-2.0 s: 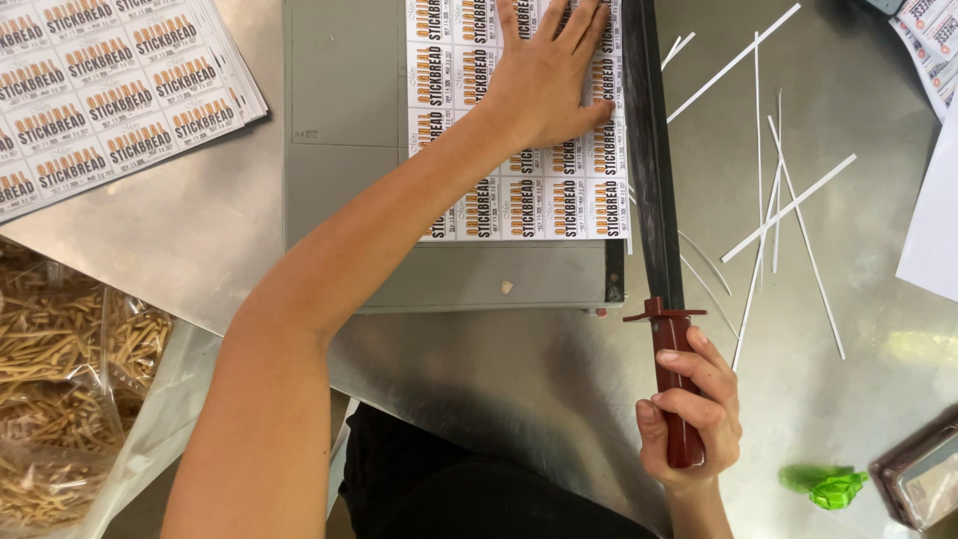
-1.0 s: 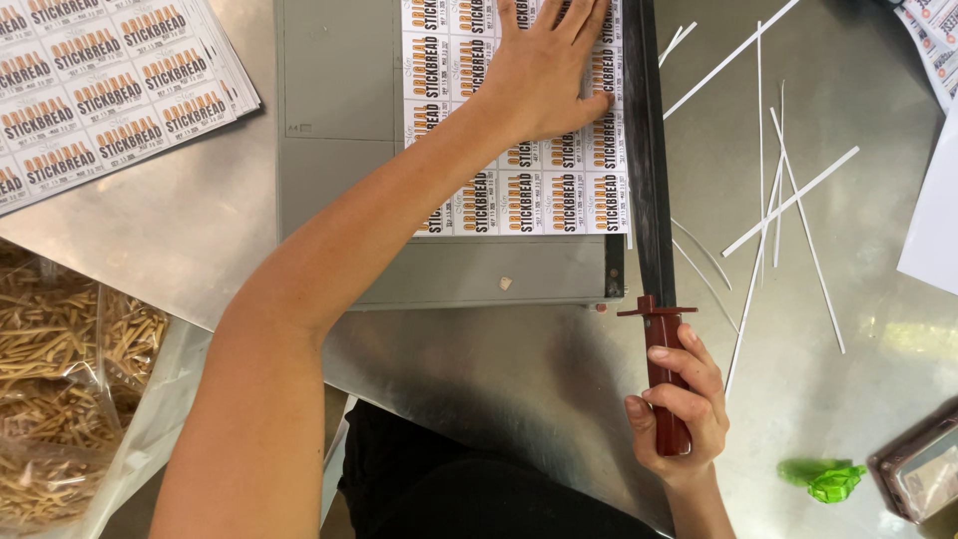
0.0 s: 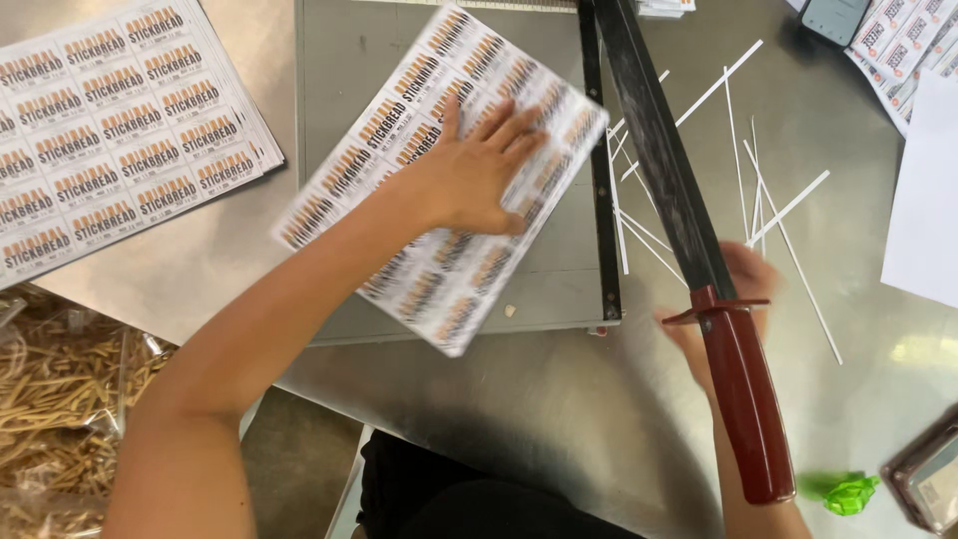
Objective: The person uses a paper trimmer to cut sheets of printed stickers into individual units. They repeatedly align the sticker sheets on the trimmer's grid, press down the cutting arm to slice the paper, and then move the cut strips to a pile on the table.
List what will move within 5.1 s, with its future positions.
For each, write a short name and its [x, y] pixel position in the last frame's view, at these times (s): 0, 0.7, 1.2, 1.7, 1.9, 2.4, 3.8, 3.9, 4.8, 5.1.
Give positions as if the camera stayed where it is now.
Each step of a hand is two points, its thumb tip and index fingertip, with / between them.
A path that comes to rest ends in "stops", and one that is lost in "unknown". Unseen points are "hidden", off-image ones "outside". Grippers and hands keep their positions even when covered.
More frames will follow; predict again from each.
paper trimmer cutting arm with red handle: [692, 240] [692, 240] [694, 229] [706, 232] [718, 229] [718, 235] [655, 233] [652, 235] [635, 237] [631, 239]
Stickbread sticker sheet: [442, 180] [446, 145] [502, 108] [507, 105] [508, 105] [506, 100] [503, 102] [503, 102] [494, 102] [490, 102]
wide white paper offcut: [781, 214] [775, 223] [769, 236] stops
left hand: [521, 223]/[534, 126] [503, 156]/[509, 89] [573, 91]/[564, 29] [575, 84]/[565, 26] [577, 83]/[565, 23] [576, 79]/[563, 21] [573, 85]/[560, 25] stops
right hand: [650, 310]/[718, 245] [738, 280]/[791, 218] [747, 472]/[753, 395] [774, 460]/[758, 410] [807, 463]/[791, 408] [798, 466]/[783, 414] [662, 438]/[680, 436] [657, 439]/[676, 438] [631, 431]/[648, 433] [628, 429]/[641, 433]

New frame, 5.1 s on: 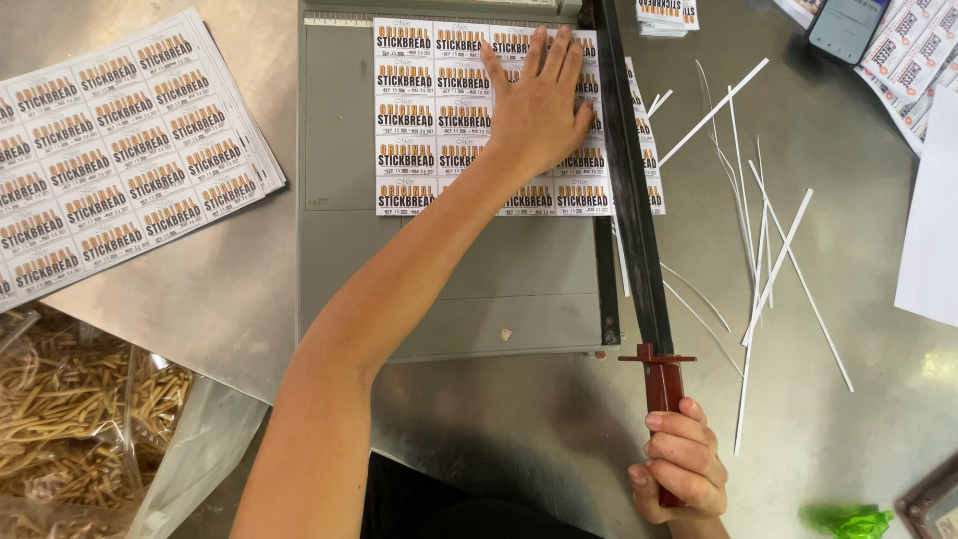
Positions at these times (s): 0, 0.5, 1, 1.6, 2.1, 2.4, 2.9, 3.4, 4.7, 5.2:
paper trimmer cutting arm with red handle: [642, 265] [641, 264] [638, 263] [645, 268] [821, 243] [799, 262] [786, 263] [768, 257] [670, 274] [661, 263]
Stickbread sticker sheet: [500, 120] [495, 120] [493, 119] [495, 122] [514, 121] [549, 109] [554, 98] [552, 96] [544, 99] [552, 100]
left hand: [584, 105]/[573, 43] [584, 106]/[572, 44] [585, 106]/[574, 44] [589, 101]/[578, 41] [585, 84]/[563, 19] [597, 69]/[589, 15] [600, 56]/[592, 6] [599, 54]/[592, 3] [588, 59]/[580, 9] [591, 59]/[586, 9]
right hand: [635, 462]/[649, 466] [627, 456]/[643, 464] [624, 456]/[640, 464] [648, 470]/[658, 462] outside [940, 522]/[945, 486] [917, 504]/[936, 491] [883, 488]/[904, 475] [680, 472]/[698, 471] [656, 476]/[672, 477]

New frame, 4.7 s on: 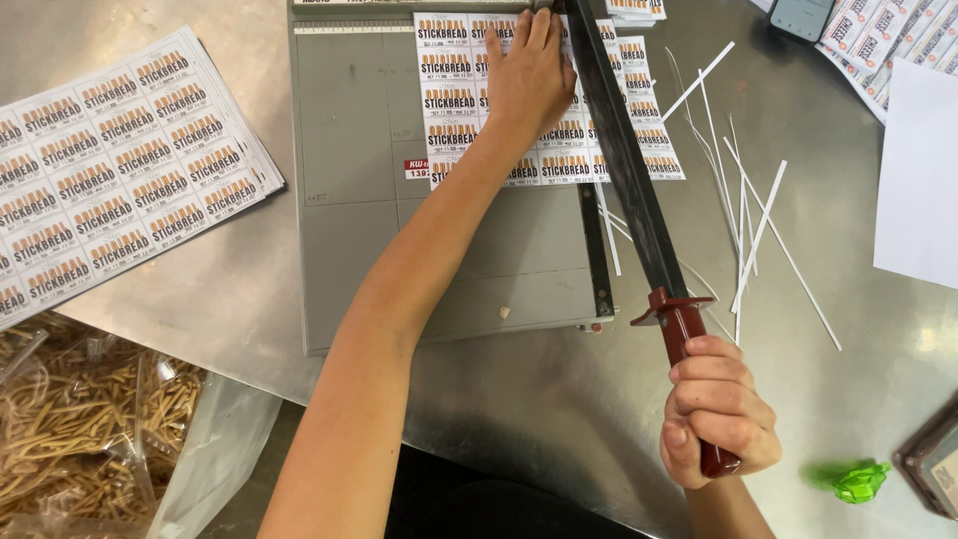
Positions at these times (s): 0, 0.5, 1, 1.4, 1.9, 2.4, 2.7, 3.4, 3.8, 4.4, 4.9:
paper trimmer cutting arm with red handle: [650, 240] [641, 233] [627, 233] [626, 232] [623, 234] [625, 235] [679, 228] [740, 191] [735, 191] [726, 195] [689, 215]
Stickbread sticker sheet: [522, 100] [530, 100] [520, 104] [507, 103] [501, 104] [501, 105] [498, 100] [556, 96] stops
right hand: [674, 420]/[691, 420] [653, 430]/[669, 433] [625, 423]/[650, 434] [620, 422]/[646, 434] [618, 417]/[644, 429] [627, 418]/[647, 426] [753, 430]/[758, 422] [864, 413]/[851, 392] [854, 397]/[842, 387] [832, 405]/[831, 387] [747, 427]/[754, 416]

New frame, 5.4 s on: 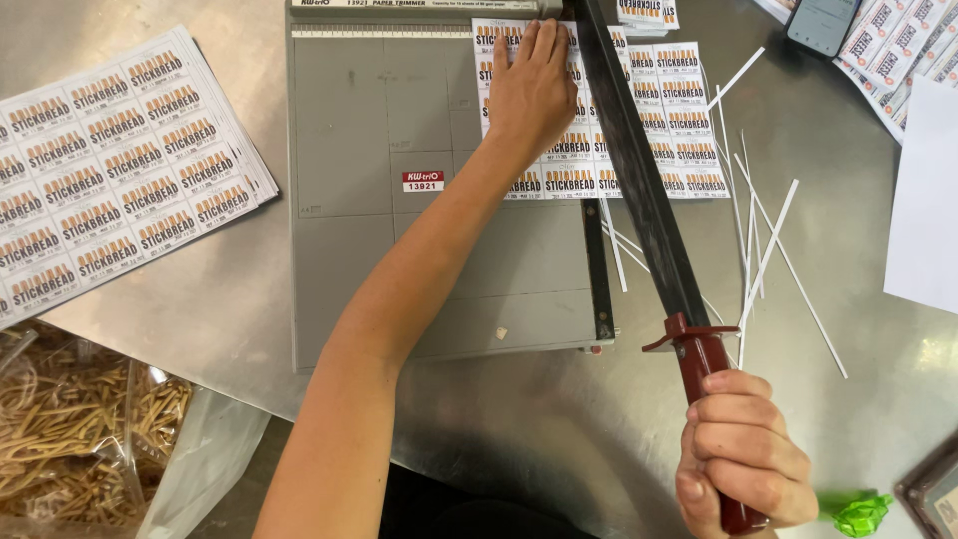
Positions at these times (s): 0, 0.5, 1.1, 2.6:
paper trimmer cutting arm with red handle: [665, 258] [650, 264] [637, 260] [634, 262]
right hand: [685, 475]/[708, 466] [652, 458]/[675, 463] [631, 445]/[655, 457] [629, 442]/[653, 449]

